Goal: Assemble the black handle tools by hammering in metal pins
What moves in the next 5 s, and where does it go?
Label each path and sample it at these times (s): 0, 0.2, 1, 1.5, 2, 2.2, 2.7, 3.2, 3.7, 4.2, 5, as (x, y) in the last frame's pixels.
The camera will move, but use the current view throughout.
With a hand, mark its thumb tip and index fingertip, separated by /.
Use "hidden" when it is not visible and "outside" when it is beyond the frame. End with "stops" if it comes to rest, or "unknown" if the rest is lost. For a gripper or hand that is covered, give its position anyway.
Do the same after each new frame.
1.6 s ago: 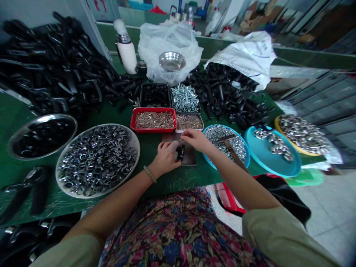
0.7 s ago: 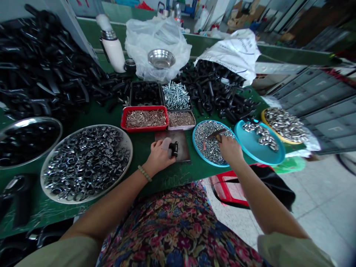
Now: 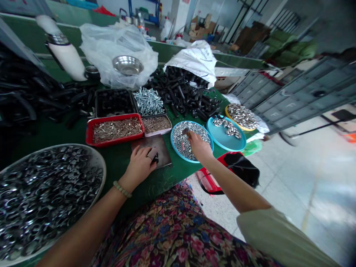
wooden-handled hammer: (189, 134) (195, 137) (211, 150) stops
black handle with adjusting knob: (154, 158) (147, 148) (150, 153) (145, 149) (151, 150) (144, 147) (146, 160) (150, 172) (150, 177) (135, 158) (142, 164)
black hooked handle: hidden hidden hidden hidden hidden hidden (183, 113) (172, 163) (178, 177) (151, 154) (145, 150)
left hand: (155, 161)/(158, 151) (143, 142)/(151, 141) (149, 138)/(147, 136) (155, 150)/(144, 133) (157, 140)/(156, 141) (154, 147)/(151, 142) (145, 145)/(144, 147) (154, 152)/(153, 150) (158, 156)/(157, 153) (142, 160)/(142, 145) (129, 127)/(130, 123)
right hand: (188, 140)/(187, 134) (201, 135)/(200, 132) (184, 138)/(185, 135) (155, 145)/(155, 143) (174, 113)/(172, 114) (177, 107)/(178, 106) (182, 109)/(180, 106) (164, 142)/(165, 150) (160, 141)/(163, 156) (140, 128)/(142, 134) (160, 145)/(160, 146)

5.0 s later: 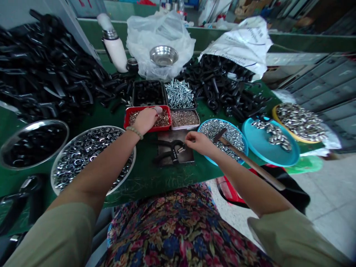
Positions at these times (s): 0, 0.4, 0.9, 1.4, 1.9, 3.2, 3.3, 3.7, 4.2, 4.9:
wooden-handled hammer: (242, 156) (242, 156) (242, 156) (220, 141) (192, 143) (226, 130) (226, 130) (226, 130) (226, 130) (223, 136)
black handle with adjusting knob: (166, 155) (166, 155) (173, 153) (175, 155) (174, 154) (166, 153) (166, 153) (166, 153) (169, 147) (171, 146)
black hooked handle: (170, 143) (170, 143) (179, 143) (180, 144) (179, 144) (179, 155) stops
left hand: (158, 118)/(159, 115) (159, 117)/(158, 109) (171, 146)/(175, 134) (175, 151)/(176, 148) (169, 157)/(173, 143) (182, 117)/(182, 119) (184, 116)/(183, 118) (179, 110)/(183, 109) (171, 144)/(172, 145) (171, 149)/(172, 147)
right hand: (185, 140)/(185, 142) (187, 145)/(186, 146) (203, 144)/(202, 137) (220, 145)/(218, 140) (193, 147)/(188, 143) (188, 118)/(188, 117) (189, 118)/(189, 118) (178, 136)/(178, 136) (176, 137)/(175, 138) (221, 141)/(221, 138)

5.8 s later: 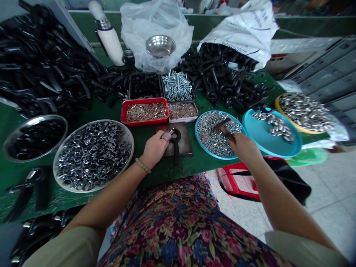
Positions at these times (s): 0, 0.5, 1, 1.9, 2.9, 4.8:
wooden-handled hammer: (226, 133) (191, 129) (186, 128) (204, 134) (202, 139) (239, 148)
black handle with adjusting knob: (170, 137) (168, 137) (166, 138) (163, 144) (172, 137) (165, 143)
left hand: (169, 140)/(168, 139) (169, 146)/(168, 144) (168, 146)/(168, 144) (179, 107)/(180, 109) (174, 137)/(174, 136) (62, 124)/(59, 129)
right hand: (230, 140)/(232, 137) (193, 137)/(189, 125) (187, 134)/(183, 124) (201, 138)/(201, 129) (201, 144)/(198, 135) (193, 144)/(200, 143)

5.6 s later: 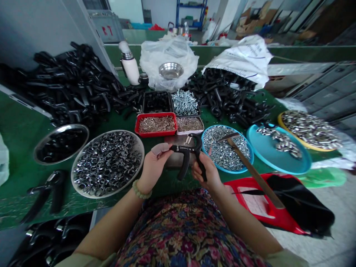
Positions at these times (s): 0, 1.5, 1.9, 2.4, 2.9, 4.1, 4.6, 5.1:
black handle with adjusting knob: (184, 161) hidden (36, 196) stops
black hooked handle: (200, 161) hidden (54, 195) stops
silver bolt: hidden (191, 100) (183, 146) (199, 143) (183, 148) (171, 154) (188, 157) (207, 160)
small black knob: hidden hidden hidden hidden (180, 140) (171, 165) (205, 166) (237, 167)
chrome ring cap: hidden hidden hidden hidden hidden hidden (194, 157) (236, 164)
right hand: (199, 153)/(198, 159) (191, 102)/(192, 103) (183, 148)/(181, 146) (200, 146)/(198, 142) (181, 146)/(178, 143) (175, 164)/(172, 160) (203, 168)/(196, 160) (241, 171)/(239, 164)

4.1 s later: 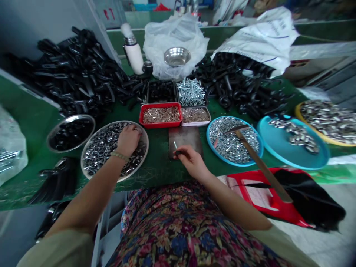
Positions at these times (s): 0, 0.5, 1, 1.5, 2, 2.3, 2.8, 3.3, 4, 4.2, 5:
silver bolt: (175, 145) (193, 148) (212, 151) (233, 154) (205, 153) (208, 147) (196, 149) (200, 147) (192, 150) (194, 147) (190, 142)
small black knob: (176, 156) (210, 157) (244, 159) (233, 160) (210, 160) (216, 152) (205, 153) (209, 152) (201, 154) (201, 152) (192, 149)
chrome ring cap: hidden (199, 148) (244, 157) (233, 158) (208, 157) (212, 149) (201, 151) (206, 150) (198, 153) (199, 150) (191, 146)
small silver nut: hidden hidden hidden (225, 142) (204, 149) (205, 146) (192, 147) (195, 144) (190, 149) (192, 145) (189, 139)
left hand: (139, 134)/(140, 134) (204, 152)/(199, 139) (227, 144)/(228, 146) (225, 144)/(224, 145) (206, 150)/(205, 146) (203, 147)/(205, 142) (192, 148)/(194, 145) (194, 155)/(196, 151) (183, 140)/(193, 132) (161, 113)/(169, 112) (181, 133)/(175, 128)
right hand: (179, 155)/(176, 151) (208, 160)/(201, 151) (248, 163)/(247, 156) (237, 162)/(235, 156) (213, 163)/(206, 157) (216, 152)/(210, 147) (205, 155)/(201, 149) (209, 154)/(204, 146) (201, 154)/(197, 151) (202, 152)/(200, 148) (196, 154)/(188, 148)

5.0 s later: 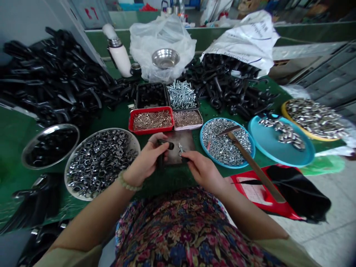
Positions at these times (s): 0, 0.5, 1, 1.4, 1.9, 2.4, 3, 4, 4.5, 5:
wooden-handled hammer: (250, 161) (250, 161) (250, 161) (250, 161) (250, 161) (250, 161) (250, 161) (250, 161) (250, 161) (221, 139)
small black knob: (184, 158) (191, 172) (193, 178) (190, 177) (190, 173) (190, 173) hidden hidden hidden hidden
chrome ring cap: (182, 154) (188, 169) (191, 175) (186, 175) (185, 170) (185, 168) hidden hidden hidden hidden
black plastic handle: (163, 151) (177, 160) (179, 167) (175, 166) (175, 166) (175, 165) (163, 154) (178, 151) stops
left hand: (171, 142)/(166, 136) (186, 166)/(182, 152) (188, 177)/(182, 156) (184, 176)/(179, 157) (186, 177)/(178, 155) (185, 173)/(181, 153) (175, 160)/(170, 139) (177, 159)/(178, 145) stops
right hand: (188, 163)/(180, 157) (192, 174)/(187, 169) (195, 179)/(192, 170) (192, 177)/(184, 169) (192, 176)/(187, 169) (192, 175)/(188, 163) (173, 146)/(175, 144) (182, 142)/(182, 143) (183, 147)/(182, 145) (218, 143)/(216, 136)

